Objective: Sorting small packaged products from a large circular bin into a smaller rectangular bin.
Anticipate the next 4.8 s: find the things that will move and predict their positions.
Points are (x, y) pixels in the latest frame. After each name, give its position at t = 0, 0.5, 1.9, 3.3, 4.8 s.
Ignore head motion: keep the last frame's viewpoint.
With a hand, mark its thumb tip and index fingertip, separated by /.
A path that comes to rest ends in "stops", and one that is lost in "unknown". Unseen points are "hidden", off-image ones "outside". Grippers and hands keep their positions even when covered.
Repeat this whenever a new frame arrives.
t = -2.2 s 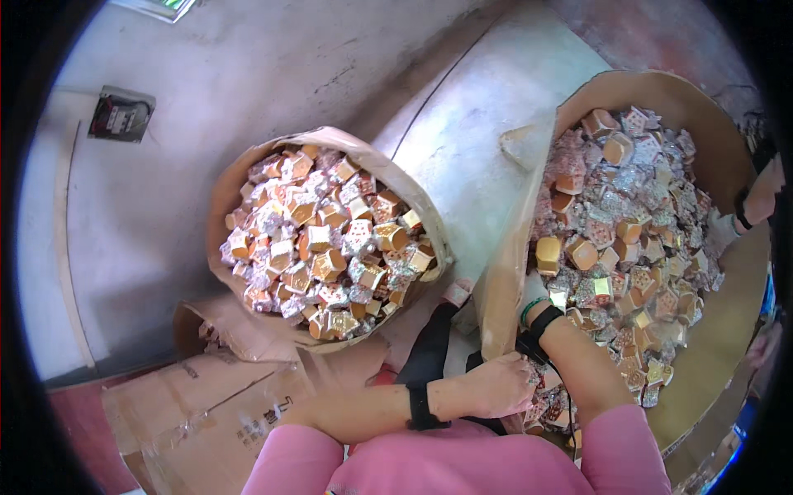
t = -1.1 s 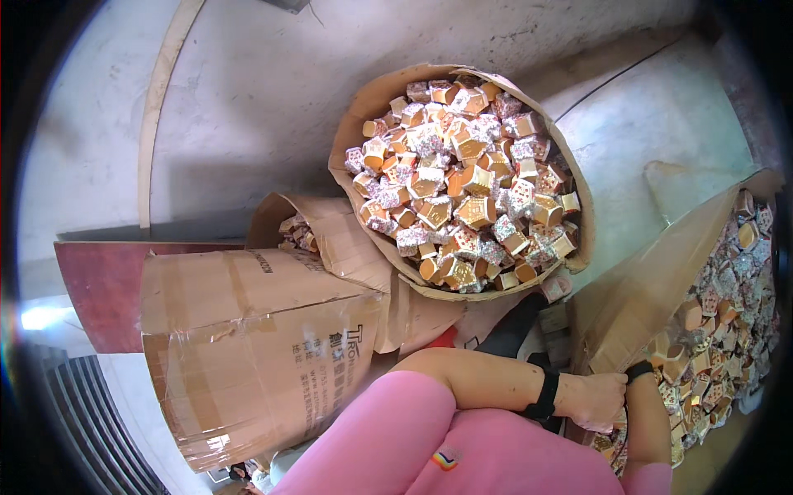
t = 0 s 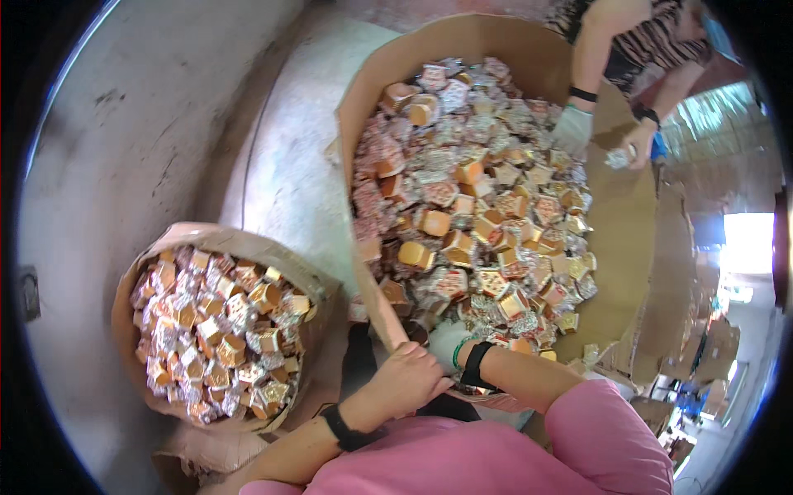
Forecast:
gold and red house-shaped ornament: hidden hidden hidden (582, 305) (482, 330)
left hand: (449, 385)/(432, 379) (443, 371)/(425, 371) (431, 345)/(419, 351) (435, 325)/(421, 328) (487, 301)/(486, 309)
right hand: (439, 359)/(440, 347) (482, 212)/(483, 214) (543, 248)/(543, 252) (593, 300)/(591, 282) (485, 365)/(484, 365)

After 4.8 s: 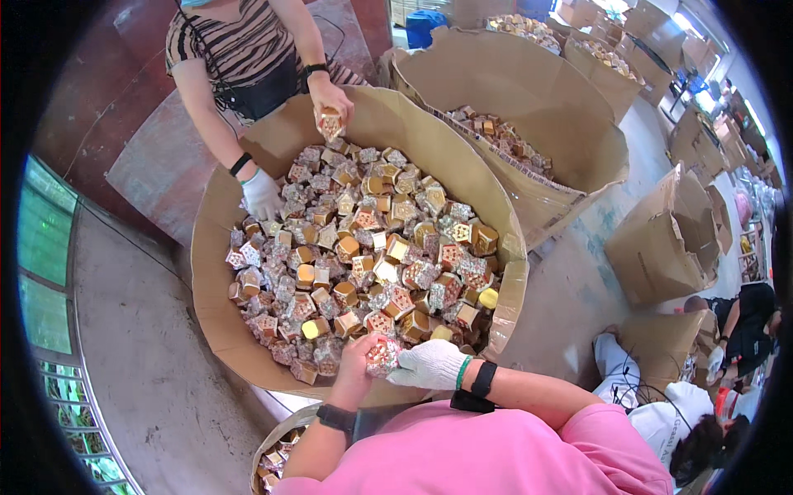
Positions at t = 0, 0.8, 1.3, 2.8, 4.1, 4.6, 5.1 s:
gold and red house-shaped ornament: (382, 356) (434, 305) hidden hidden hidden hidden hidden
bunch of wrapped house-shaped ornaments: hidden hidden hidden hidden (444, 281) (444, 281) (428, 298)
left hand: (371, 335)/(381, 337) (451, 286)/(444, 285) (460, 283)/(462, 275) (402, 270)/(406, 264) (409, 252)/(407, 254) (365, 320)/(362, 328) (377, 340)/(366, 328)
right hand: (393, 379)/(413, 371) (489, 320)/(486, 319) (477, 326)/(477, 323) (450, 277)/(463, 307) (479, 292)/(481, 301) stops

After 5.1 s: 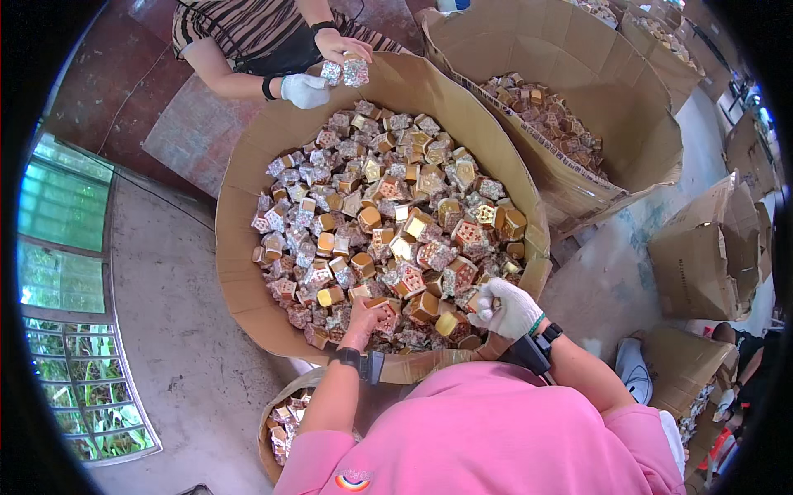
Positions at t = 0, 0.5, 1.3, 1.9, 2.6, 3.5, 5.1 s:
bunch of wrapped house-shaped ornaments: (384, 314) (435, 290) (567, 276) (514, 269) (468, 309) (509, 313) (504, 193)
left hand: (386, 316)/(379, 301) (418, 286)/(417, 280) (418, 319)/(411, 286) (345, 249)/(376, 230) (366, 257)/(385, 246) (393, 258)/(408, 263) (438, 160)/(466, 164)
right hand: (493, 281)/(488, 293) (493, 283)/(490, 295) (474, 296)/(478, 297) (460, 252)/(458, 276) (426, 285)/(428, 302) (429, 291)/(444, 282) (468, 320)/(471, 313)

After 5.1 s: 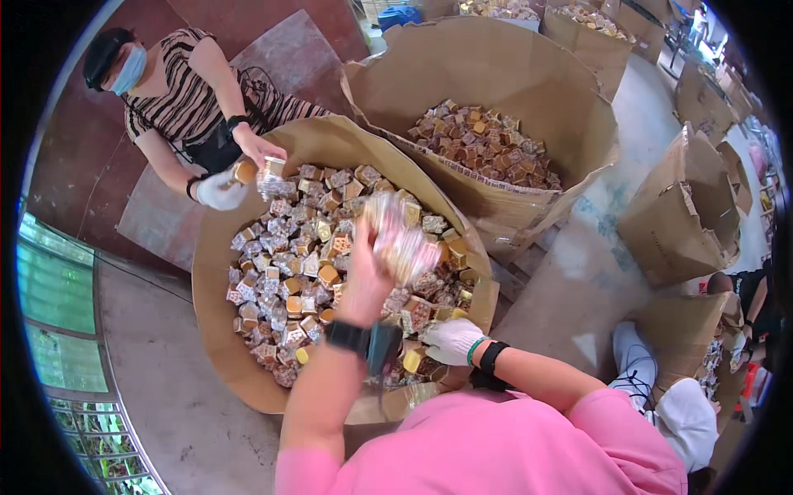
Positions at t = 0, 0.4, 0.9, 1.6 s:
left hand: (367, 213)/(395, 210) (366, 248)/(373, 252) (400, 358)/(396, 330) (407, 357)/(397, 353)
right hand: (436, 351)/(439, 344) (434, 330)/(442, 332) stops

